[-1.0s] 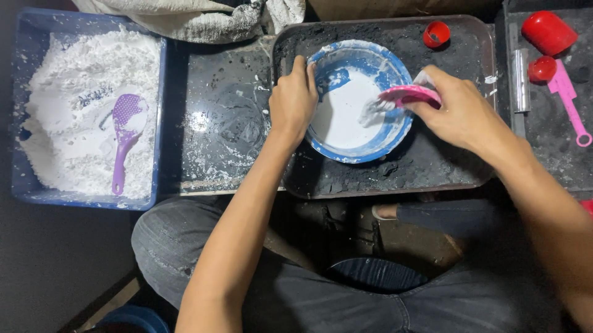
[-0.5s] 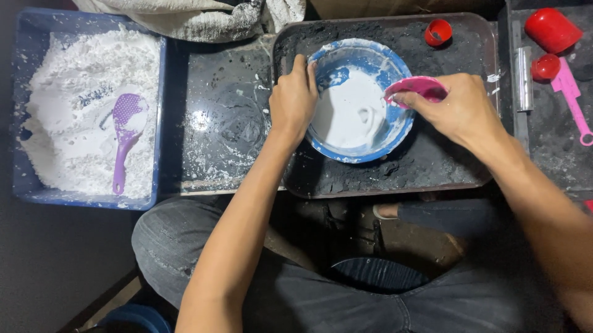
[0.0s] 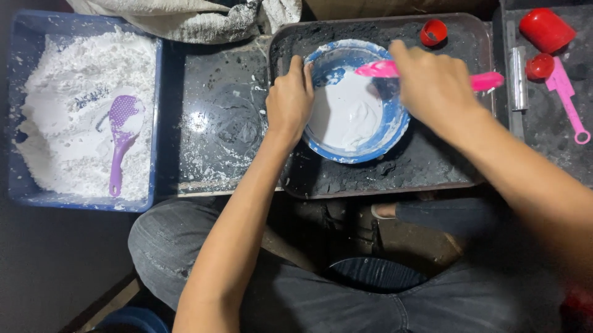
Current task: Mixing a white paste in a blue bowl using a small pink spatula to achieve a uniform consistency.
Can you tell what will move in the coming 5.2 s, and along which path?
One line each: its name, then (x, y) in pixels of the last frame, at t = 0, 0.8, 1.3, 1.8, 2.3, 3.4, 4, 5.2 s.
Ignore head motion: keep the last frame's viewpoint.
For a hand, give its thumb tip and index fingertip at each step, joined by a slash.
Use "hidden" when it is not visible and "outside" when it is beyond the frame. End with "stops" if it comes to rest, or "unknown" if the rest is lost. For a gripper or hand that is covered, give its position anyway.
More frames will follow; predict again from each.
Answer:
blue mixing bowl: (355, 102) (356, 102) (356, 102) (356, 101) (361, 88) (360, 101) (358, 101) (352, 97)
small pink spatula: (422, 75) (359, 83) (350, 97) (375, 136) (397, 60) (382, 111) (386, 135) (377, 134)
left hand: (307, 66)/(303, 71) (310, 66)/(305, 70) (310, 66)/(304, 68) (310, 67)/(303, 70) (323, 46)/(316, 54) (322, 58)/(317, 63) (317, 59)/(313, 62) (303, 59)/(301, 68)
right hand: (420, 74)/(402, 63) (367, 89)/(376, 91) (353, 109)/(359, 110) (383, 136)/(359, 121) (383, 54)/(381, 36) (382, 112)/(392, 114) (377, 139)/(385, 146) (349, 140)/(349, 148)

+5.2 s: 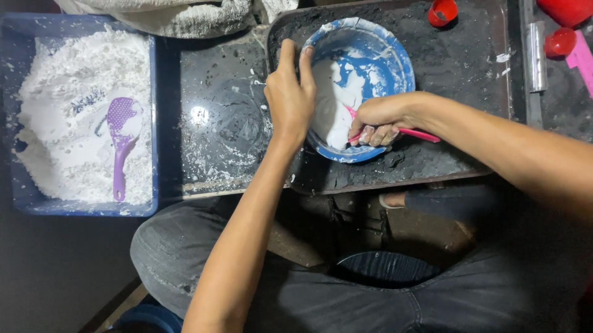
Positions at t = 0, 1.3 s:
small pink spatula: (385, 127) (373, 120)
right hand: (355, 135)/(356, 143) (358, 118)/(364, 118)

